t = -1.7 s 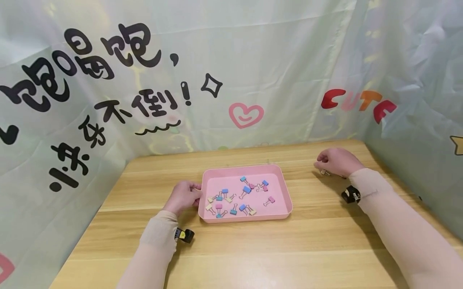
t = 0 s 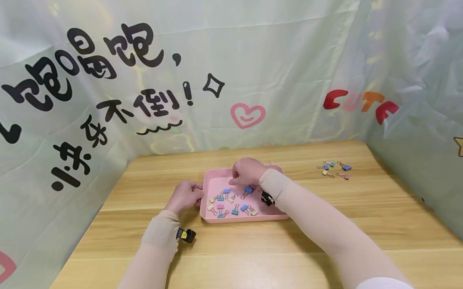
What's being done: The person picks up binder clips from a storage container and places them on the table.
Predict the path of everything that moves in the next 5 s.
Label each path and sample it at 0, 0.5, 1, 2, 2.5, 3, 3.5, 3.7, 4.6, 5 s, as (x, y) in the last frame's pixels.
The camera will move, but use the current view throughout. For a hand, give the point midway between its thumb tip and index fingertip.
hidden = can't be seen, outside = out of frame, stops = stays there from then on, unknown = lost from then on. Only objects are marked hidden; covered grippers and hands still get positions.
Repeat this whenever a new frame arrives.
blue binder clip: (226, 192) (225, 193) hidden hidden hidden hidden hidden (355, 178) stops
right hand: (236, 183) (231, 194) (228, 196) (250, 179) (283, 166) (333, 168) (360, 179) (364, 180) (352, 170) (328, 166)

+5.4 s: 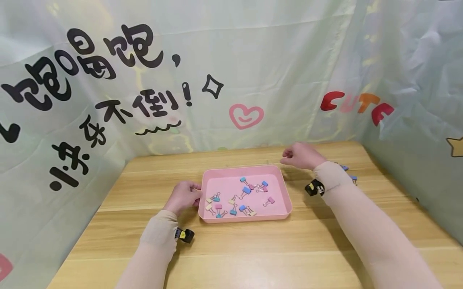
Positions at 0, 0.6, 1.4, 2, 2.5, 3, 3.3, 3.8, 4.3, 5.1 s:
teal binder clip: (216, 199) (216, 199) (215, 200) (216, 199) (225, 187) (253, 164) (275, 160) (296, 167) hidden hidden
right hand: (286, 161) (240, 174) (219, 203) (220, 201) (230, 187) (258, 167) (279, 162) (302, 169) (310, 172) (296, 165)

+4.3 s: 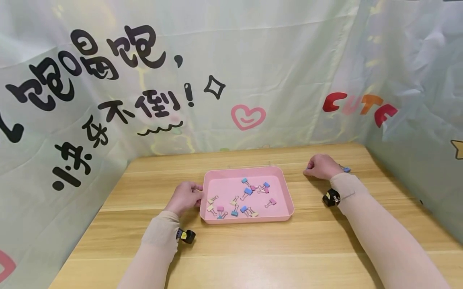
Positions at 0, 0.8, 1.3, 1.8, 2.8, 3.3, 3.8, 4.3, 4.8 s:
left hand: (207, 193) (207, 193) (207, 193) (208, 193) (207, 192) (207, 183) (228, 167) (258, 176) (274, 183)
right hand: (312, 173) (298, 166) (288, 185) (290, 189) stops

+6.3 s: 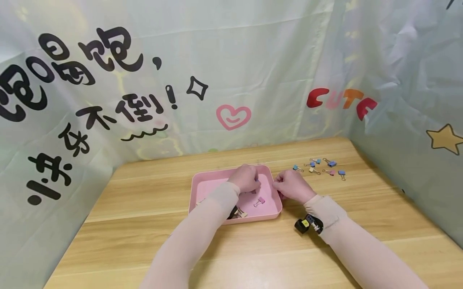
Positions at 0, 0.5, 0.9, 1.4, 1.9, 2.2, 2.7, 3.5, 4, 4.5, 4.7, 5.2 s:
blue binder clip: hidden (242, 175) hidden hidden hidden hidden hidden (144, 197) stops
left hand: (262, 185) (249, 179) (210, 175) (163, 191) (145, 200) (146, 198) (164, 182) (219, 169) (243, 172) (259, 184) (262, 189) (261, 194)

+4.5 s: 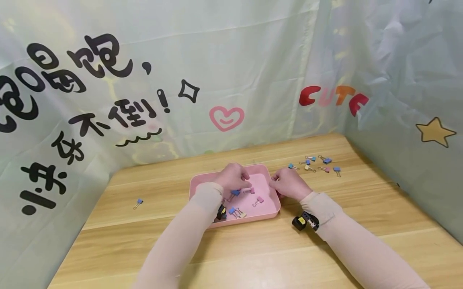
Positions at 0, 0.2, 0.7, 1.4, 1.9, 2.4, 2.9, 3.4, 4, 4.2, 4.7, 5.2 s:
pink binder clip: (252, 190) (252, 190) (249, 188) (246, 184) (217, 186) (190, 188) (163, 190) (154, 200) (153, 201) hidden hidden hidden
left hand: (254, 184) (257, 189) (256, 193) (252, 185) (228, 176) (190, 178) (166, 191) (157, 200) (155, 202) (154, 199) (164, 189) (190, 178)

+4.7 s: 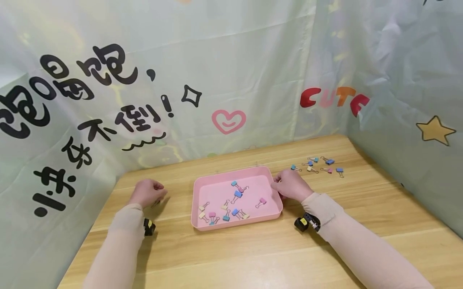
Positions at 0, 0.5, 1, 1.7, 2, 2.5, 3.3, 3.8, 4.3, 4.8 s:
teal binder clip: (234, 184) (234, 184) (234, 184) (234, 184) (234, 184) (239, 184) (229, 182) (207, 176) (179, 181) (147, 196)
left hand: (168, 191) (193, 180) (216, 176) (237, 184) (241, 185) (245, 188) (234, 185) (212, 178) (181, 182) (149, 198)

